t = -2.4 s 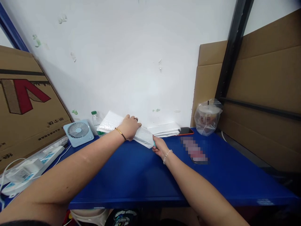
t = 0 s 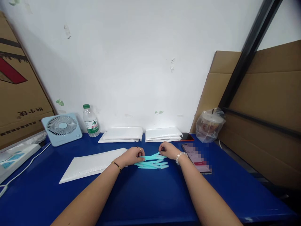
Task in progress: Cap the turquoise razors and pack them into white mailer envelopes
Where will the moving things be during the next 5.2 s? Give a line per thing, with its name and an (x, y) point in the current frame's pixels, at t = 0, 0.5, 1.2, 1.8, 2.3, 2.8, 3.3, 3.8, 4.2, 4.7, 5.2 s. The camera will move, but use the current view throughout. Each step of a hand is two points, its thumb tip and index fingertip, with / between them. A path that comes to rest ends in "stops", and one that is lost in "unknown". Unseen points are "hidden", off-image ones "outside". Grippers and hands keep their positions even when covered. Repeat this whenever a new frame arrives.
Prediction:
turquoise razor: (151, 157) (146, 151) (145, 151) (143, 153) (143, 153) (143, 153) hidden hidden hidden hidden hidden
turquoise razor: hidden (146, 159) (147, 158) (144, 151) (148, 152) (146, 150) hidden hidden hidden hidden hidden
turquoise razor: hidden hidden hidden hidden hidden (147, 162) (148, 162) (146, 152) hidden hidden hidden
turquoise razor: hidden hidden hidden hidden hidden hidden hidden (151, 166) (149, 165) (149, 154) (147, 152)
left hand: (145, 159)/(144, 157) (144, 151)/(145, 152) (143, 152)/(144, 149) (140, 153)/(141, 147) (141, 148)/(146, 147) (140, 148)/(139, 150) (142, 154)/(143, 153) (143, 153)/(143, 154) (144, 157)/(145, 154) (144, 152)/(144, 154) (143, 154)/(145, 150)
right hand: (161, 153)/(160, 151) (152, 153)/(154, 152) (159, 159)/(159, 157) (162, 156)/(163, 154) (160, 159)/(161, 157) (162, 155)/(162, 154) (157, 163)/(158, 161) (160, 154)/(161, 154) (160, 167)/(160, 164) (157, 155)/(159, 154) (159, 155)/(161, 153)

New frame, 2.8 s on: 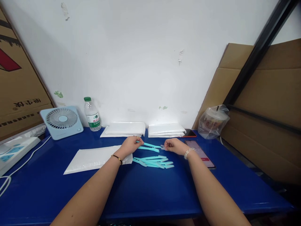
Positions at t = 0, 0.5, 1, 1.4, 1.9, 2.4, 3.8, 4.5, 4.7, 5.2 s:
turquoise razor: (151, 158) (152, 157) (150, 147) hidden hidden hidden hidden hidden hidden hidden
turquoise razor: hidden hidden (155, 161) (153, 160) (153, 150) (150, 147) hidden hidden hidden hidden
turquoise razor: hidden hidden hidden (159, 164) (159, 164) (159, 164) (153, 150) hidden hidden hidden
left hand: (144, 144)/(143, 146) (146, 149)/(146, 148) (147, 149)/(146, 150) (148, 152)/(148, 149) (148, 148)/(148, 149) (147, 149)/(148, 145) (150, 155)/(152, 148) (157, 165)/(157, 161) (155, 163)/(154, 163) (155, 163)/(153, 162)
right hand: (165, 150)/(166, 149) (161, 158)/(162, 156) (164, 149)/(165, 149) (164, 162)/(164, 159) (162, 151)/(163, 150) (163, 150)/(165, 148) (169, 169)/(166, 161) (166, 159)/(162, 158) (165, 167)/(163, 161) (164, 166)/(165, 164)

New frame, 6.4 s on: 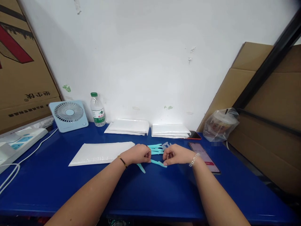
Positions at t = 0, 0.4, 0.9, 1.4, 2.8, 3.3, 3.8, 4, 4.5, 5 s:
turquoise razor: (157, 163) (154, 146) hidden hidden hidden hidden hidden hidden hidden hidden
turquoise razor: (141, 168) (141, 168) (153, 160) (159, 145) hidden hidden hidden hidden hidden (161, 150)
left hand: (151, 162)/(149, 161) (148, 151)/(147, 149) (148, 161)/(147, 160) (154, 149)/(152, 152) unknown
right hand: (165, 165)/(165, 161) (169, 150)/(170, 152) (162, 153)/(160, 152) (164, 148)/(162, 146) (140, 176)/(127, 161) (141, 175)/(128, 161) (156, 154)/(149, 141) (180, 145)/(177, 144) (178, 153)/(177, 153) (174, 154)/(171, 154)

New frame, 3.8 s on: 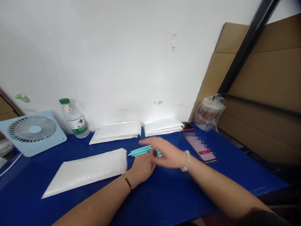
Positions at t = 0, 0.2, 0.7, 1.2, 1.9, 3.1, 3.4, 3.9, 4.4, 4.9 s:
turquoise razor: hidden hidden hidden (160, 154) (161, 155) (163, 173) stops
clear razor cap: hidden hidden (172, 147) (167, 151) (168, 149) (169, 170) stops
clear razor cap: hidden hidden hidden hidden hidden (167, 152) (170, 154) (166, 160) stops
right hand: (153, 161)/(143, 148) (176, 142)/(173, 142) (176, 150)/(174, 150) (172, 153)/(169, 153) (173, 150)/(170, 150) (171, 151)/(168, 152) (173, 154)/(171, 155) (168, 160)/(167, 161) (171, 148)/(169, 149) (168, 155)/(168, 155)

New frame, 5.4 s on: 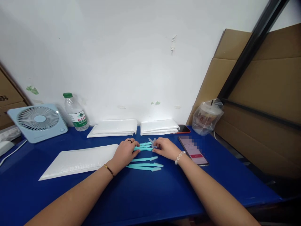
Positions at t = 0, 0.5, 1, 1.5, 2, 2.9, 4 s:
turquoise razor: hidden (146, 151) (145, 152) (146, 152) (147, 153) (145, 158) (145, 158)
clear razor cap: (153, 147) (155, 151) (155, 152) (154, 152) (153, 152) (155, 157) (155, 157)
clear razor cap: hidden hidden hidden hidden hidden (155, 145) (156, 151)
left hand: (140, 151)/(140, 148) (138, 152)/(138, 153) stops
right hand: (155, 150)/(155, 148) (159, 152)/(159, 152) (157, 154)/(158, 153) (157, 154)/(158, 153) (156, 154)/(157, 154) (159, 145)/(159, 146) (160, 151)/(160, 153)

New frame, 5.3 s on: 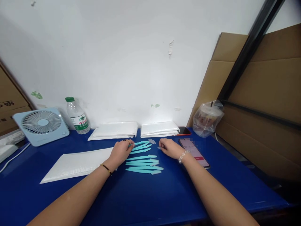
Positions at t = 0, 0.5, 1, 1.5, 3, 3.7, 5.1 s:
turquoise razor: (140, 143) (141, 142) (142, 144) (142, 145) (147, 153) stops
clear razor cap: (159, 148) (159, 141) (153, 142) (151, 141) (156, 151) stops
clear razor cap: hidden hidden hidden hidden (163, 141) (164, 148) (155, 143)
left hand: (134, 144)/(134, 147) (136, 145)/(135, 149) (137, 146)/(136, 150) (138, 147)/(137, 151) (137, 151)/(136, 152) (137, 146)/(137, 149) (137, 147)/(137, 150)
right hand: (163, 148)/(160, 147) (161, 140)/(162, 139) (157, 142)/(154, 140) (156, 143)/(151, 142) (164, 143)/(160, 141) (168, 150)/(166, 149) (157, 144)/(154, 143)

